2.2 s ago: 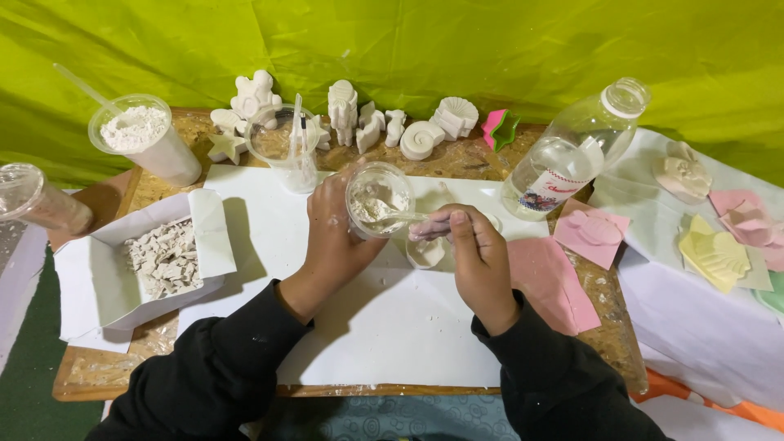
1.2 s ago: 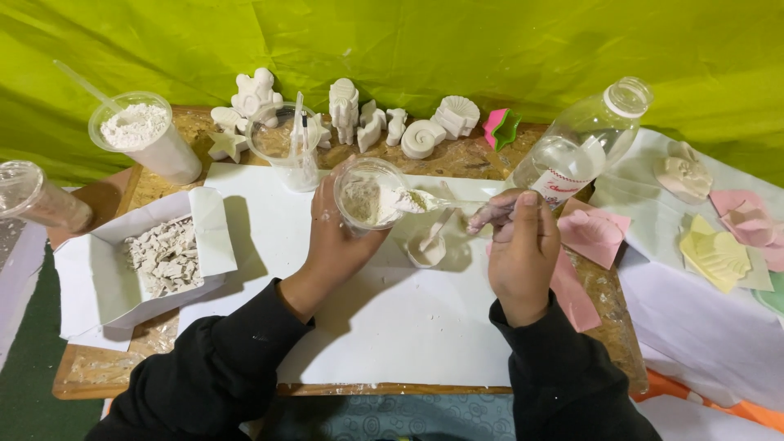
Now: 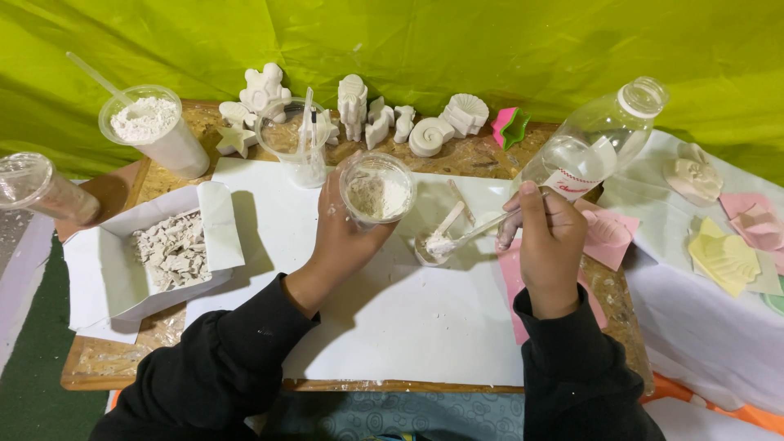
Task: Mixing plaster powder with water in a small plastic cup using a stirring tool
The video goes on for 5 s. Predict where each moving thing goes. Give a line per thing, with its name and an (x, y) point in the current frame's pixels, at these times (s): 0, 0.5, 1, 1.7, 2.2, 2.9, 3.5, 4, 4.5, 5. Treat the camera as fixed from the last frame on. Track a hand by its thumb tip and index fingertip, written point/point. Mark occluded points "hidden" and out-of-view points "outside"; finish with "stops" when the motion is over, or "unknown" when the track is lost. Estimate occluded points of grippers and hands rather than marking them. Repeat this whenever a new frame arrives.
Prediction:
clear plastic cup with a little plaster powder: (377, 190) (380, 192) (383, 194) (393, 203) (392, 200) (390, 200) (390, 200) (389, 200) (378, 192) (377, 192)
clear plastic spoon: (474, 232) (473, 232) (478, 232) (423, 210) (414, 225) (427, 203) (436, 201) (436, 202) (470, 206) (478, 223)
left hand: (395, 215)/(360, 161) (399, 215)/(365, 163) (403, 214)/(371, 161) (409, 228)/(376, 163) (407, 226)/(375, 163) (407, 222)/(372, 156) (409, 225)/(372, 154) (407, 222)/(373, 153) (397, 218)/(360, 164) (397, 212)/(359, 159)
right hand: (531, 185)/(507, 212) (531, 190)/(503, 219) (555, 195)/(516, 218) (468, 228)/(444, 213) (467, 230)/(438, 230) (498, 201)/(471, 199) (513, 193)/(485, 192) (516, 192)/(486, 190) (555, 181)/(528, 190) (546, 179)/(524, 196)

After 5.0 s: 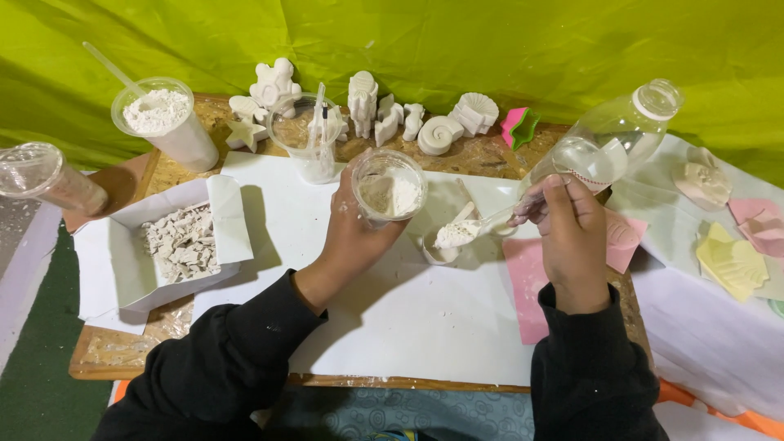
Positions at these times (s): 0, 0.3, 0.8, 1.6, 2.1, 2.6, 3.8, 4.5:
clear plastic cup with a little plaster powder: (388, 189) (388, 189) (389, 189) (390, 189) (391, 189) (397, 197) (404, 200) (404, 200)
clear plastic spoon: (488, 222) (482, 227) (483, 229) (482, 223) (487, 221) (467, 196) (429, 220) (435, 207)
left hand: (408, 208)/(371, 154) (409, 209)/(372, 155) (407, 213)/(369, 158) (412, 209)/(377, 156) (409, 211)/(374, 157) (413, 220)/(380, 154) (418, 226)/(388, 162) (418, 228)/(389, 162)
right hand: (557, 179)/(534, 195) (538, 182)/(517, 201) (540, 182)/(520, 204) (532, 183)/(513, 204) (554, 179)/(529, 197) (564, 194)/(529, 197) (490, 214)/(461, 219) (503, 198)/(477, 198)

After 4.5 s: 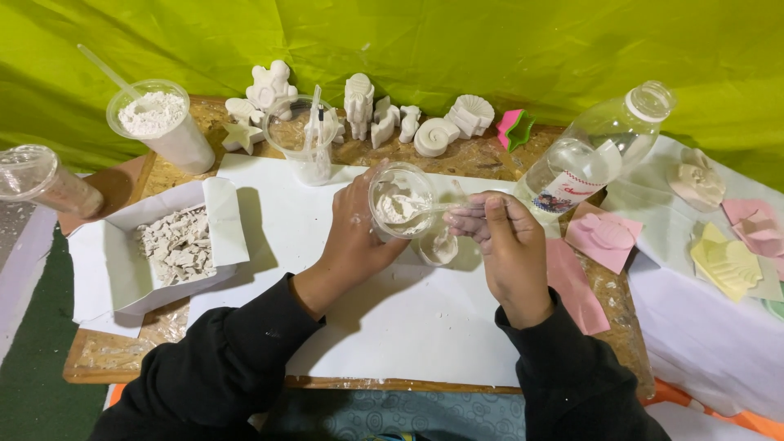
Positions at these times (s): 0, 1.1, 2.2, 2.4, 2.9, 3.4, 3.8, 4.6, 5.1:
clear plastic cup with a little plaster powder: (401, 202) (383, 189) (384, 190) (384, 190) (384, 190) (384, 190) (384, 190) (391, 196) (369, 178)
clear plastic spoon: (431, 208) (471, 202) (478, 231) (477, 228) (478, 226) (474, 228) (474, 226) (437, 208) (413, 182)
left hand: (415, 230)/(385, 164) (406, 215)/(366, 157) (406, 215)/(365, 159) (406, 214)/(366, 156) (405, 215)/(366, 158) (406, 215)/(367, 156) (405, 214)/(366, 155) (415, 217)/(379, 153) (406, 201)/(348, 143)
right hand: (498, 199)/(473, 199) (563, 188)/(530, 193) (536, 185)/(514, 206) (537, 183)/(513, 205) (540, 185)/(515, 205) (531, 187)/(506, 208) (524, 190)/(505, 207) (497, 217)/(480, 209) (469, 212)/(476, 182)

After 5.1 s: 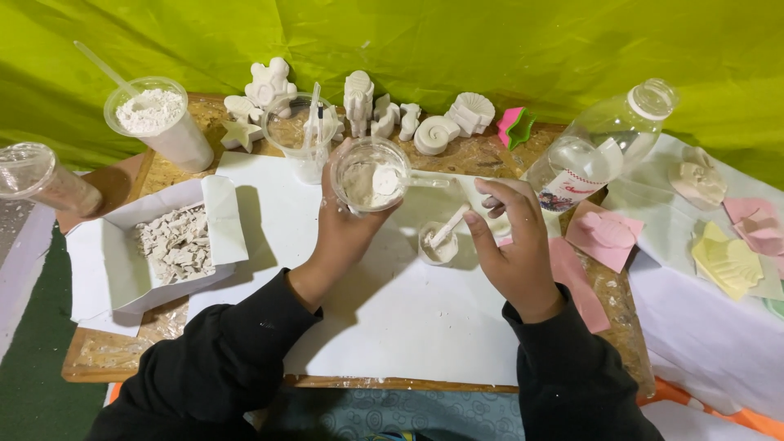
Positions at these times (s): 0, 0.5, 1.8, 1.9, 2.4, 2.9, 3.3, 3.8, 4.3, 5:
plaster-coated stirring stick: (450, 225) (449, 230) (448, 241) (445, 241) (444, 246) (443, 244) (433, 245) (431, 243) (428, 246) (451, 230)
left hand: (407, 200)/(348, 142) (393, 201)/(350, 153) (433, 282)/(430, 228) (434, 277)/(431, 230) (429, 271)/(425, 234) (424, 273)/(421, 235) (425, 273)/(420, 236) (426, 273)/(420, 237) (423, 271)/(417, 238) (375, 225)/(352, 223)
right hand: (471, 212)/(478, 181) (460, 218)/(460, 203) (444, 235)/(435, 229) (442, 234)/(433, 227) (441, 241)/(432, 235) (444, 237)/(436, 231) (440, 234)/(432, 229) (443, 232)/(439, 226) (440, 236)/(432, 233) (455, 220)/(459, 201)

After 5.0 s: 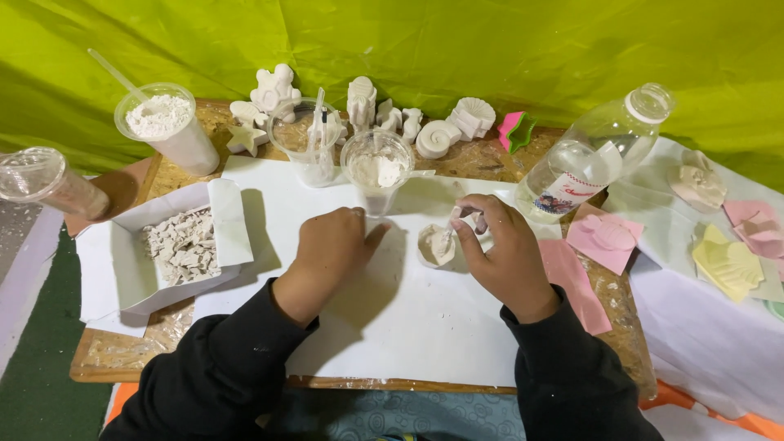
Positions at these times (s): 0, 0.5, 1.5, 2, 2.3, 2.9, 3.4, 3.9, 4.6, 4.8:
clear plastic cup with a little plaster powder: (376, 169) (376, 169) (400, 194) (400, 193) (400, 193) (404, 196) (406, 197) (404, 196) (387, 183) (383, 182)
clear plastic spoon: (405, 173) (406, 174) (421, 202) (414, 210) (409, 215) (420, 213) (424, 216) (431, 205) (468, 199) (480, 205)
left hand: (377, 226)/(354, 224) (406, 198)/(353, 147) (411, 217)/(388, 158) (409, 217)/(385, 156) (412, 217)/(389, 156) (404, 220)/(387, 162) (404, 221)/(391, 162) (404, 221)/(388, 159) (404, 207)/(360, 150) (403, 205)/(362, 148)
right hand: (455, 221)/(459, 202) (462, 219)/(473, 199) (447, 237)/(427, 230) (440, 243)/(422, 244) (441, 245)/(423, 249) (450, 234)/(434, 234) (467, 224)/(451, 220) (485, 201)/(470, 195) (548, 189)/(528, 186) (558, 187)/(539, 187)

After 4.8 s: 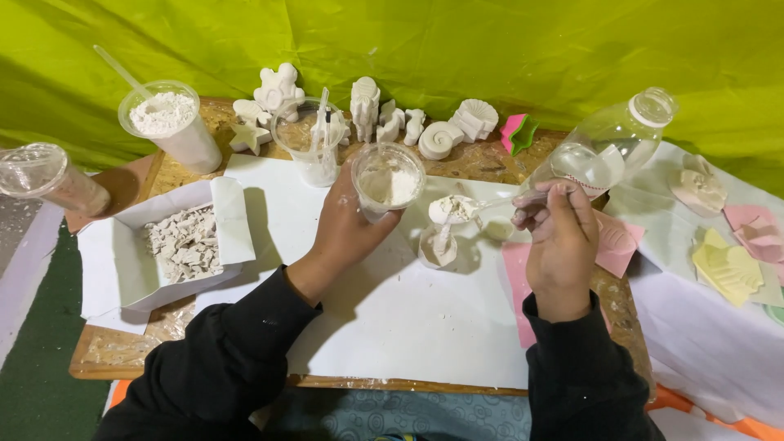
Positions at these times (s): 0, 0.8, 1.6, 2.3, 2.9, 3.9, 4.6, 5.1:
clear plastic spoon: (484, 205) (486, 228) (482, 232) (481, 226) (482, 225) (482, 210) (416, 184) (414, 189)
plaster-coated stirring stick: (445, 230) (445, 230) (445, 230) (445, 230) (445, 230) (445, 230) (445, 230) (461, 224)
right hand: (562, 187)/(542, 187) (541, 188)/(526, 200) (531, 190)/(515, 205) (531, 190)/(515, 204) (532, 190)/(517, 204) (576, 197)/(547, 202) (457, 219)/(462, 190) (452, 225)/(450, 205)

